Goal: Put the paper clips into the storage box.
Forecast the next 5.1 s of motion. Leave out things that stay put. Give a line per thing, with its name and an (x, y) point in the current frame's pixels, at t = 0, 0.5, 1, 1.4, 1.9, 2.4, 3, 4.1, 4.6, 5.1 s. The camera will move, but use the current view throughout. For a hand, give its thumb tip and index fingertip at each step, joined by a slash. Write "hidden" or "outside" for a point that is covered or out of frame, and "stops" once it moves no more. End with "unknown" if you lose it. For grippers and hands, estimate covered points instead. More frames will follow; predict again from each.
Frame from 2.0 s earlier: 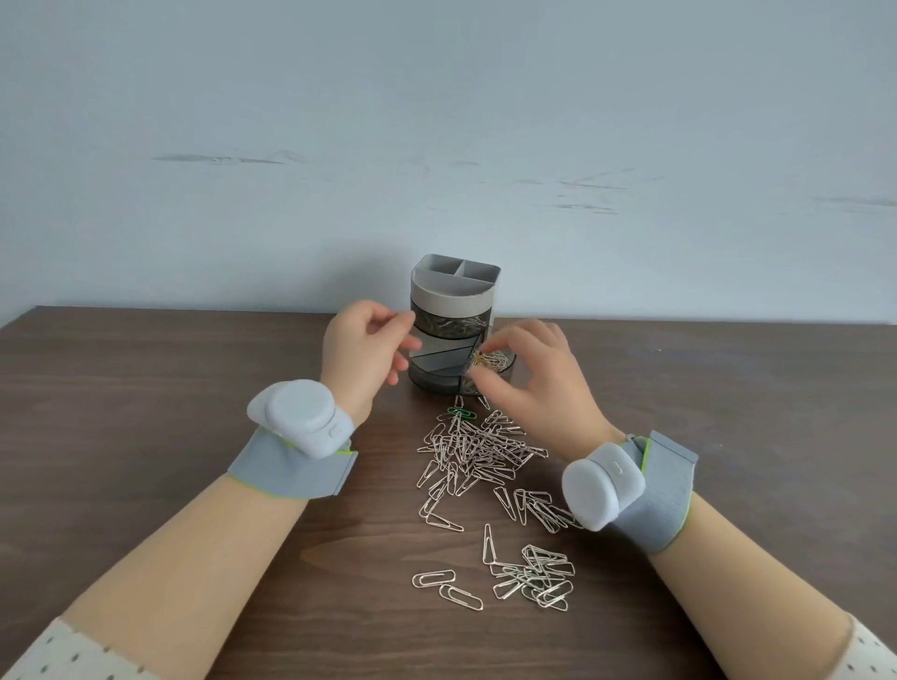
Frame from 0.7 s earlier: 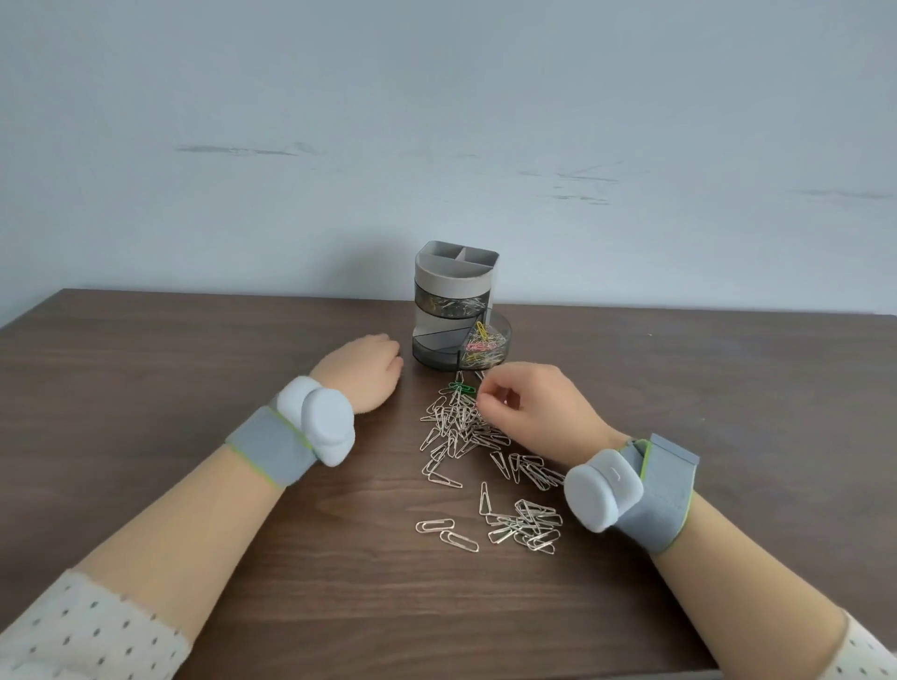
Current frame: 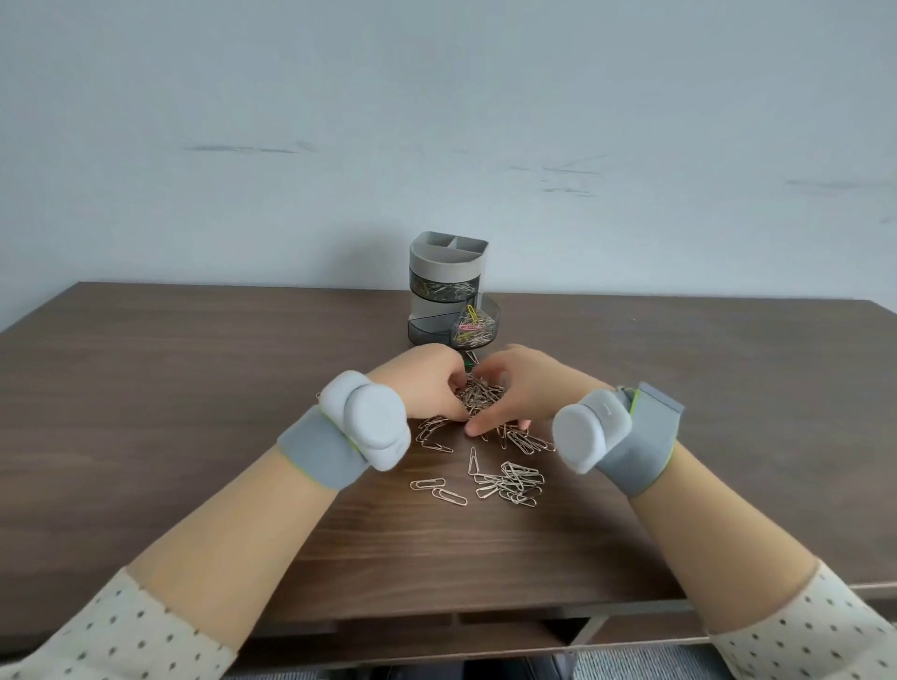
translucent swivel tray with mixed clips: (475, 327) (475, 327) (475, 327) (475, 327) (475, 327) (482, 326) (478, 323) (478, 323) (440, 309) (436, 312)
bunch of silver paper clips: (478, 395) (486, 321) (476, 292) (482, 311) (477, 315) (479, 319) (479, 319) hidden hidden hidden
left hand: (469, 413)/(460, 388) (481, 329)/(480, 329) (483, 304)/(482, 295) (478, 326)/(485, 297) (463, 313)/(474, 310) (469, 325)/(464, 316) (453, 343)/(436, 301) (413, 323)/(425, 301) (424, 326)/(407, 273) (423, 330)/(419, 286)
right hand: (461, 433)/(467, 388) (482, 339)/(487, 340) (485, 310)/(472, 298) (496, 298)/(466, 286) (486, 299)/(460, 289) (521, 313)/(475, 305) (504, 323)/(498, 320) (508, 335)/(491, 308) (480, 332)/(455, 299) (469, 335)/(445, 300)

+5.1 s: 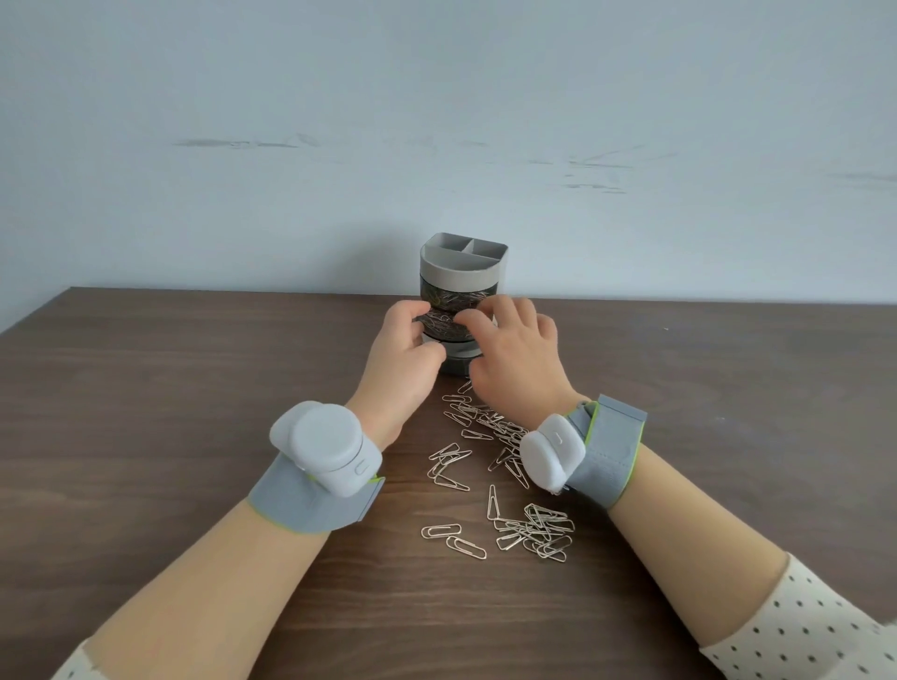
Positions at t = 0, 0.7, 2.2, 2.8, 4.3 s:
translucent swivel tray: (457, 362) (457, 362) (457, 362) (457, 362) (494, 354)
handful of silver and green paper clips: (491, 425) (491, 425) (468, 451) (456, 440) (495, 361)
left hand: (433, 349)/(428, 298) (404, 352)/(411, 312) (437, 498)/(452, 385) (441, 440)/(438, 435) (489, 374)/(486, 333)
right hand: (484, 352)/(457, 312) (496, 374)/(486, 363) (454, 482)/(470, 388) (410, 458)/(439, 423) (516, 264)/(517, 280)

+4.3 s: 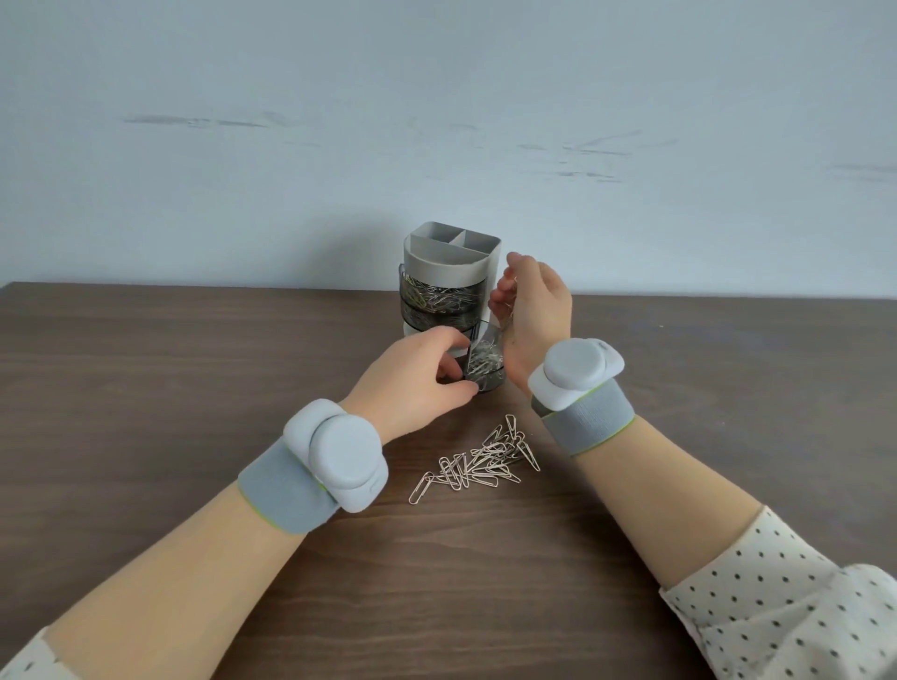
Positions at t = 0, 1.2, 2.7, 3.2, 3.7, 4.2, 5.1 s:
small bunch of silver paper clips: (481, 460) (481, 460) (492, 452) (488, 336) (486, 362) (486, 362) hidden
left hand: (479, 380)/(475, 334) (415, 469)/(432, 431) (481, 453)/(482, 453) (472, 338)/(488, 343) (488, 472)/(478, 413) (481, 485)/(470, 439) (507, 494)/(476, 449)
right hand: (508, 260)/(509, 278) (525, 387)/(505, 404) (493, 468)/(491, 451) (487, 348)/(479, 322) (507, 378)/(496, 365) (502, 484)/(484, 432) (502, 478)/(485, 452)

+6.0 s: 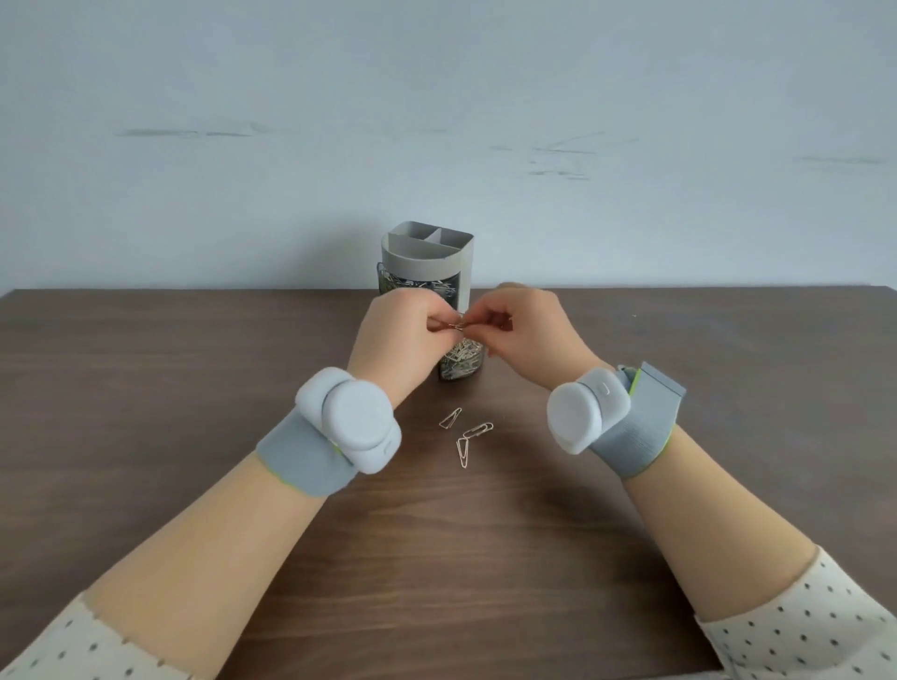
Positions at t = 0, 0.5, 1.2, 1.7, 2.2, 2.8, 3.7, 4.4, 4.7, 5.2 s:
translucent swivel tray: (461, 359) (461, 359) (461, 359) (461, 359) (461, 359) (461, 359) (461, 359) (461, 359) (420, 343) (417, 329)
small cluster of silver paper clips: (460, 325) (470, 346) hidden hidden hidden hidden hidden hidden hidden hidden
pinch of silver paper clips: (462, 423) (462, 423) (459, 422) (469, 325) hidden hidden hidden hidden hidden hidden
single silver paper clip: (462, 451) (462, 451) (462, 439) (461, 430) (456, 427) (459, 426) (457, 432) (458, 331) hidden hidden
left hand: (462, 333)/(463, 324) (454, 349)/(464, 340) (456, 431)/(461, 408) (458, 328)/(470, 320) (459, 442)/(450, 421) (453, 427)/(453, 426) (454, 420)/(460, 426) (445, 329)/(457, 326) (342, 235)/(362, 246) (352, 228)/(405, 252)
right hand: (467, 333)/(460, 331) (485, 377)/(462, 372) (462, 418)/(458, 414) (478, 425)/(476, 426) (465, 428)/(463, 425) (467, 429)/(451, 421) (472, 423)/(463, 424) (493, 347)/(489, 336) (453, 365)/(432, 361) (425, 331)/(444, 330)

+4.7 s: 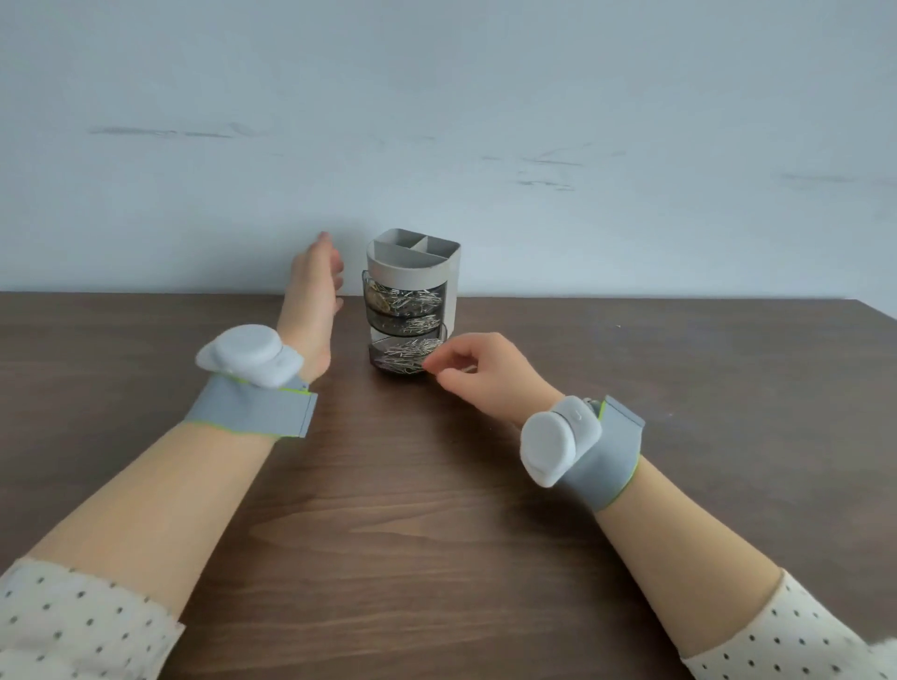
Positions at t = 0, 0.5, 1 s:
gray desk organizer box: (412, 299) (399, 285) (409, 270)
translucent swivel tray with mixed clips: (404, 322) (406, 318) (412, 296)
translucent swivel tray: (405, 352) (406, 340) (411, 318)
left hand: (325, 239)/(347, 251) (337, 232)/(391, 257) (337, 246)/(376, 254)
right hand: (438, 373)/(418, 369) (410, 338)/(430, 337) (426, 316)/(438, 314)

